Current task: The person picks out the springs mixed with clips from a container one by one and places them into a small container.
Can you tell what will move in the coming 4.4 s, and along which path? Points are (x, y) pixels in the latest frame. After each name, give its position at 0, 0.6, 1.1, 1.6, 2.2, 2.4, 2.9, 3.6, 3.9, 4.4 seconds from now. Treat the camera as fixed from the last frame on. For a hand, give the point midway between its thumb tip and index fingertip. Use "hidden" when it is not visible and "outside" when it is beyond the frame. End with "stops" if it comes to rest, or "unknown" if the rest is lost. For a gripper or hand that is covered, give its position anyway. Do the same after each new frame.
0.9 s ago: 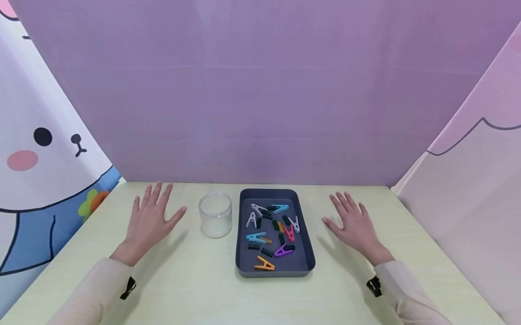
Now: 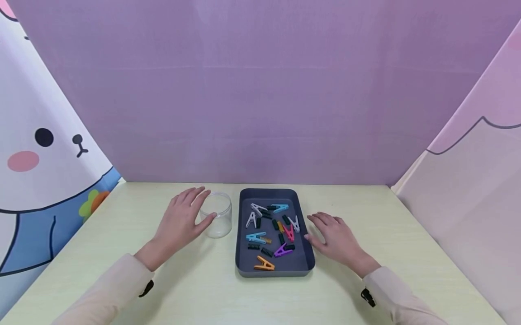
dark green spring: (254, 246) (254, 246) (254, 246) (254, 246) (254, 246) (254, 245) (254, 245) (255, 246) (252, 246) (252, 234)
left hand: (209, 204) (230, 217) (243, 228) (249, 237) (251, 247) (251, 246) (252, 247) (253, 247) (251, 247) (250, 236)
right hand: (306, 227) (301, 235) (302, 238) stops

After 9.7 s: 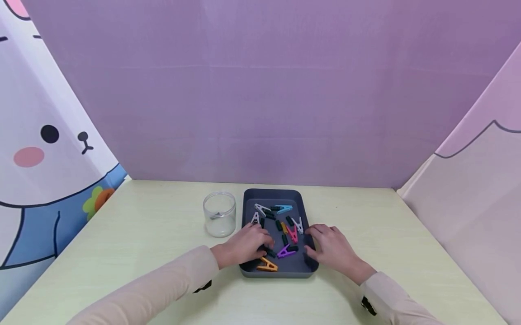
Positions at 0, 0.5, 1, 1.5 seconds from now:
dark green spring: (271, 253) (271, 253) (267, 242) hidden

